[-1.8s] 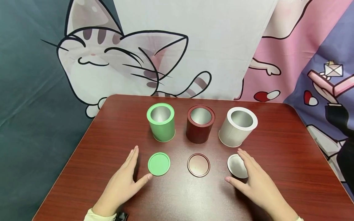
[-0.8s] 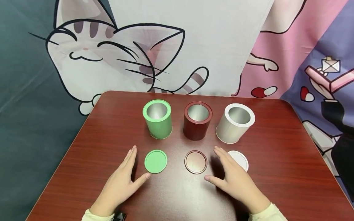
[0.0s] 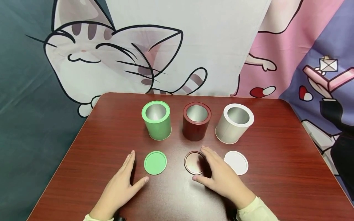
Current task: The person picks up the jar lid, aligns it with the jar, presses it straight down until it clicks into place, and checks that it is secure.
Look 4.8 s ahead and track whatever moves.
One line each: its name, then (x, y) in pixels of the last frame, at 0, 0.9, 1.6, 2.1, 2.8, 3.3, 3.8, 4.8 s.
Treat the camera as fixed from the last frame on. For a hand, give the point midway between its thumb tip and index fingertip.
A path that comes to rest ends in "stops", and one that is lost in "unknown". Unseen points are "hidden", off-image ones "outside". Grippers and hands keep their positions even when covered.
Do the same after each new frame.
right hand: (196, 164) (184, 168) (179, 169) (177, 169) (173, 169) (170, 170) (168, 170) (164, 167)

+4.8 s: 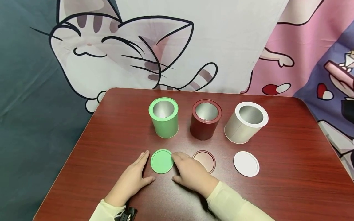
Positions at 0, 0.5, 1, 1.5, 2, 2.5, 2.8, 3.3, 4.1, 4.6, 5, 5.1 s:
green round lid: (162, 161) (162, 161) (161, 161) (162, 161) (162, 162) (162, 162) (162, 162) (161, 161) (161, 159) (160, 157) stops
left hand: (151, 165) (152, 164) (155, 162) (157, 162) (157, 163) (156, 163) (156, 163) (155, 161) (155, 160) (154, 159) stops
right hand: (171, 167) (170, 165) (167, 163) (167, 162) (167, 162) (166, 162) (167, 161) (167, 160) (166, 159) (166, 158) stops

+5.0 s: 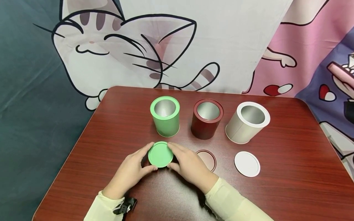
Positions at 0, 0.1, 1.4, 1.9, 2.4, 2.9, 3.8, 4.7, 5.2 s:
green round lid: (160, 154) (161, 153) (160, 147) (161, 143) (162, 139) (162, 134) (163, 128) (164, 121) (164, 117)
left hand: (154, 156) (154, 155) (152, 148) (152, 145) (154, 141) (154, 136) (155, 129) (156, 122) (156, 118)
right hand: (166, 155) (167, 154) (167, 148) (168, 144) (170, 140) (169, 136) (170, 129) (170, 122) (170, 119)

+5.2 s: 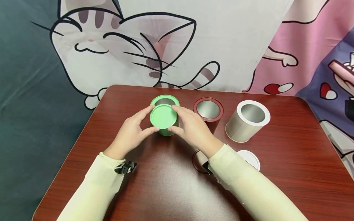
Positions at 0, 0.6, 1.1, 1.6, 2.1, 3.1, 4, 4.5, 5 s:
green round lid: (164, 117) (163, 115) (163, 111) (163, 109) (163, 108) stops
left hand: (155, 118) (155, 115) (155, 111) (155, 109) (156, 107) stops
right hand: (170, 118) (168, 115) (168, 112) (168, 110) (168, 107) (169, 105) stops

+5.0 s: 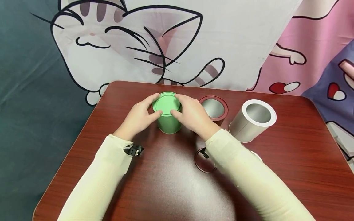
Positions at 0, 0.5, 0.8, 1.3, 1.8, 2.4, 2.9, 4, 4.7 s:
left hand: (159, 103) (160, 103) (162, 104) (167, 109) (171, 112) (176, 118) (178, 121) (191, 135) (196, 143)
right hand: (172, 102) (175, 105) (175, 107) (177, 111) (179, 116) (182, 120) (186, 124) (196, 137) (202, 145)

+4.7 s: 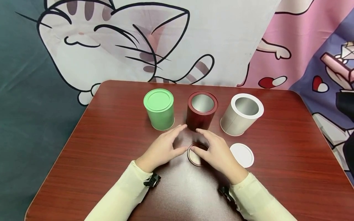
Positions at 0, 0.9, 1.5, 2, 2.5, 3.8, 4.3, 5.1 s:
dark red round lid: (197, 155) (197, 155) (199, 154) (200, 154) (200, 153) (200, 144) (201, 140) (202, 133)
left hand: (187, 138) (192, 148) (195, 153) (195, 154) (195, 154) (193, 144) (193, 140) (194, 134)
right hand: (194, 139) (203, 151) (207, 156) (208, 154) (208, 154) (207, 146) (209, 142) (211, 136)

